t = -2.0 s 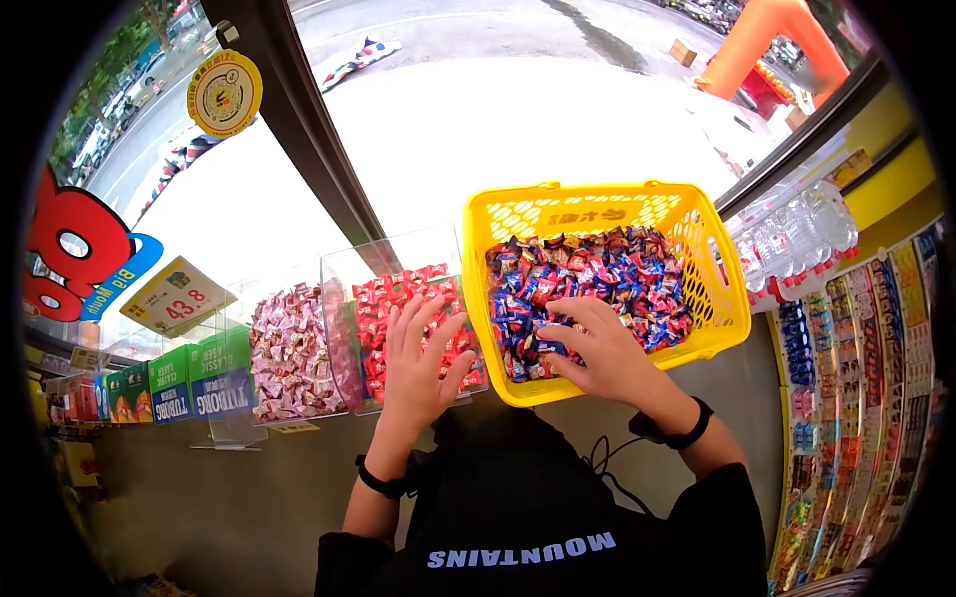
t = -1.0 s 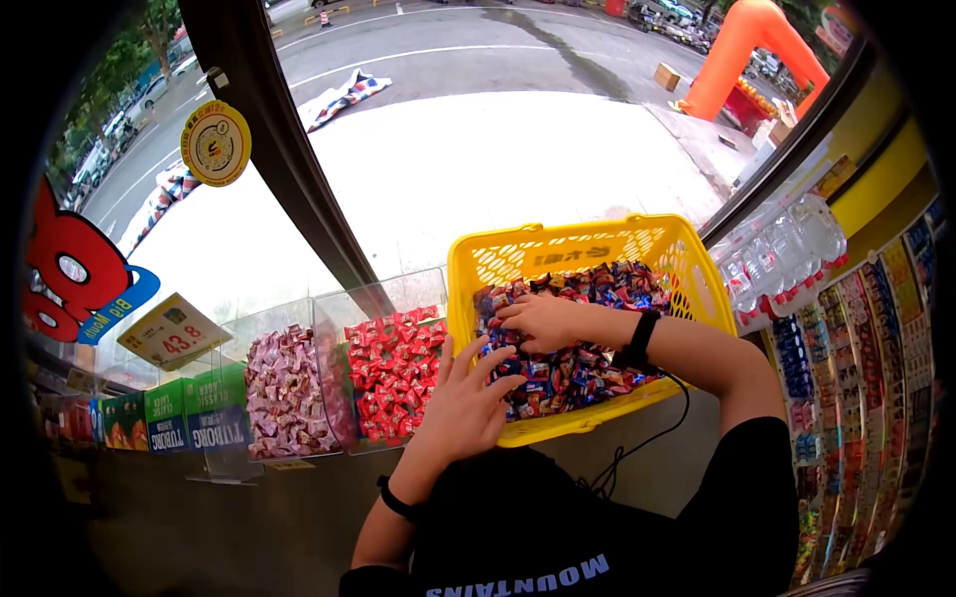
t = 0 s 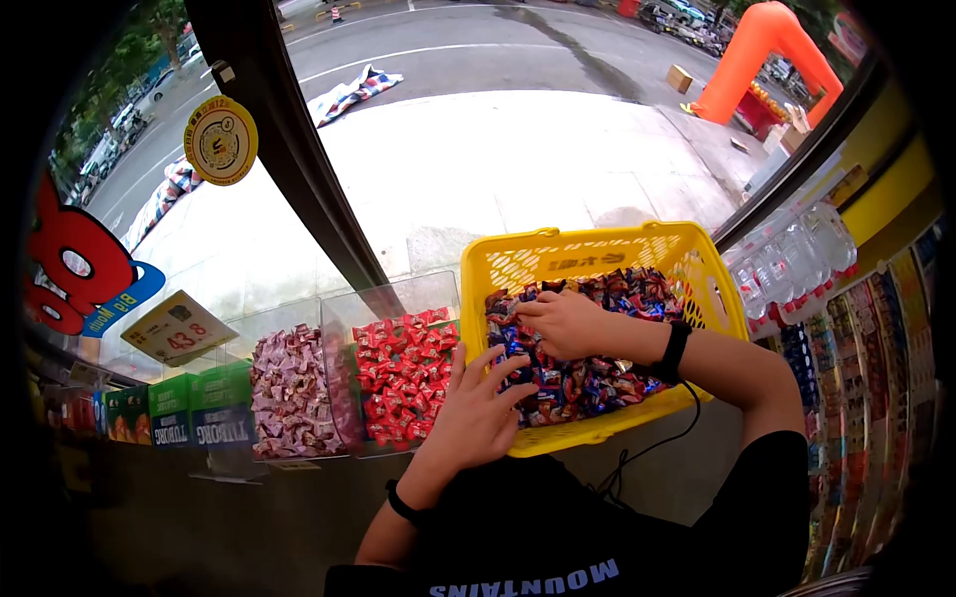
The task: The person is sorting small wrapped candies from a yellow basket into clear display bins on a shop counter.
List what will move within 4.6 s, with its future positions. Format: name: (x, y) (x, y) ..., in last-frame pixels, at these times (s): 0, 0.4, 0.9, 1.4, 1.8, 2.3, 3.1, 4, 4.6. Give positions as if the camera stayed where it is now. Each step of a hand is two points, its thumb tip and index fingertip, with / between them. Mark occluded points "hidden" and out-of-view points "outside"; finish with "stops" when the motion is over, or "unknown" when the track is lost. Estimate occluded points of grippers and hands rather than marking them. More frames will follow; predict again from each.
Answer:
red wrapped candy: hidden hidden (532, 325) (534, 333) (517, 422) (506, 426) (502, 426) (502, 429) (497, 437)
left hand: (515, 413)/(533, 390) (508, 412)/(533, 388) (507, 411)/(532, 389) (509, 408)/(531, 385) (509, 433)/(509, 409) (491, 430)/(494, 417) (479, 426)/(482, 422) (492, 436)/(490, 419) (496, 444)/(497, 422)
right hand: (542, 340)/(527, 320) (555, 379)/(537, 359) (554, 357)/(542, 350) (547, 346)/(540, 336) (527, 432)/(533, 415) (509, 435)/(512, 416) (514, 433)/(512, 412) (516, 434)/(521, 420) (515, 437)/(517, 426)

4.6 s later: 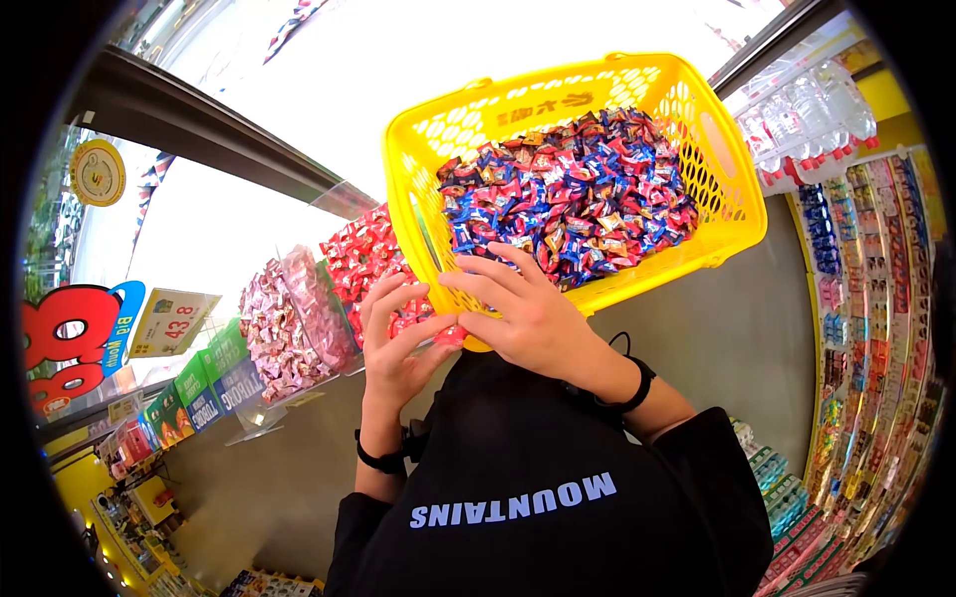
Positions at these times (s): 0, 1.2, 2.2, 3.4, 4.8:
left hand: (456, 341)/(448, 318) (406, 315)/(399, 306) (406, 316)/(399, 304) unknown
right hand: (471, 332)/(469, 319) (534, 279)/(513, 276) (527, 254)/(525, 237) (519, 254)/(506, 239) (484, 328)/(480, 308)

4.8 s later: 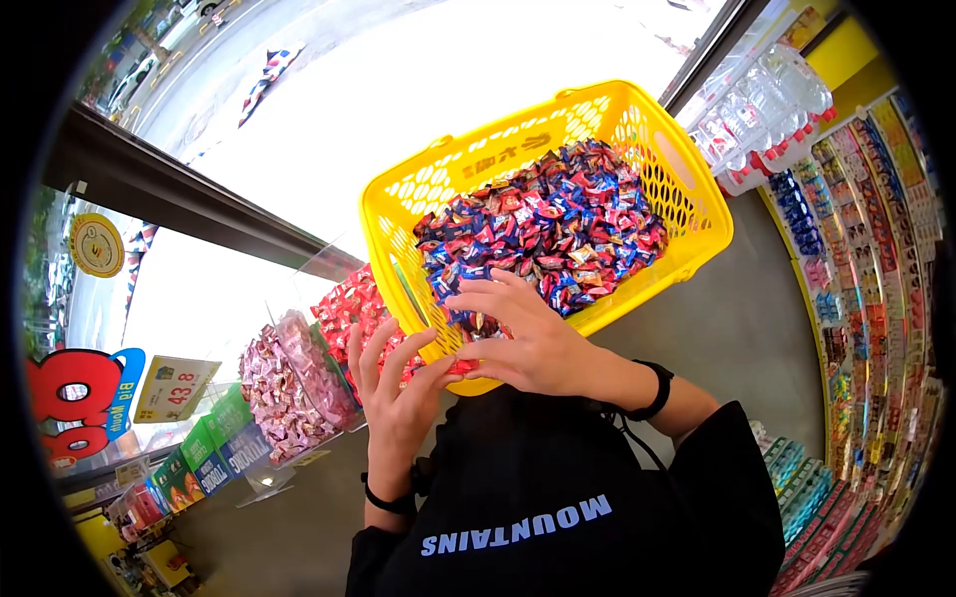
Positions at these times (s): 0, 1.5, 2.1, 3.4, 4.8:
left hand: (453, 371)/(445, 359) (379, 357)/(365, 346) (466, 321)/(459, 289) (488, 315)/(486, 293) (494, 318)/(483, 293)
right hand: (472, 373)/(465, 355) (474, 365)/(471, 355) (553, 322)/(549, 309) (599, 297)/(596, 281) (466, 271)/(435, 234)

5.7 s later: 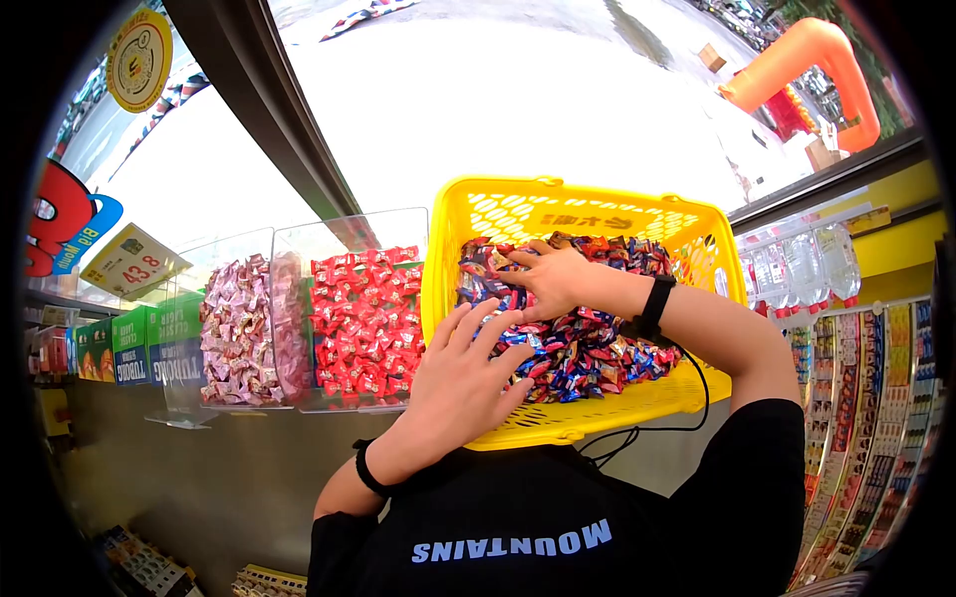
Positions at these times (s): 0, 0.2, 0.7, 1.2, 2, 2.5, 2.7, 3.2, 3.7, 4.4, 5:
red wrapped candy: hidden hidden hidden hidden hidden hidden hidden (528, 382) (536, 384) (545, 386) (547, 387)
left hand: (526, 383)/(526, 352) (527, 385)/(526, 352) (528, 384)/(528, 350) (527, 383)/(529, 349) (527, 384)/(528, 353) (527, 381)/(529, 352) (523, 382)/(526, 351) (519, 383)/(520, 365) (518, 390)/(521, 376) (523, 395)/(532, 383) (526, 392)/(530, 380)
right hand: (520, 323)/(499, 275) (516, 317)/(496, 270) (513, 319)/(486, 265) (505, 312)/(468, 250) (526, 294)/(488, 261) (530, 290)/(515, 264) (537, 291)/(523, 264) (570, 439)/(538, 393) (547, 391)/(546, 372) stops

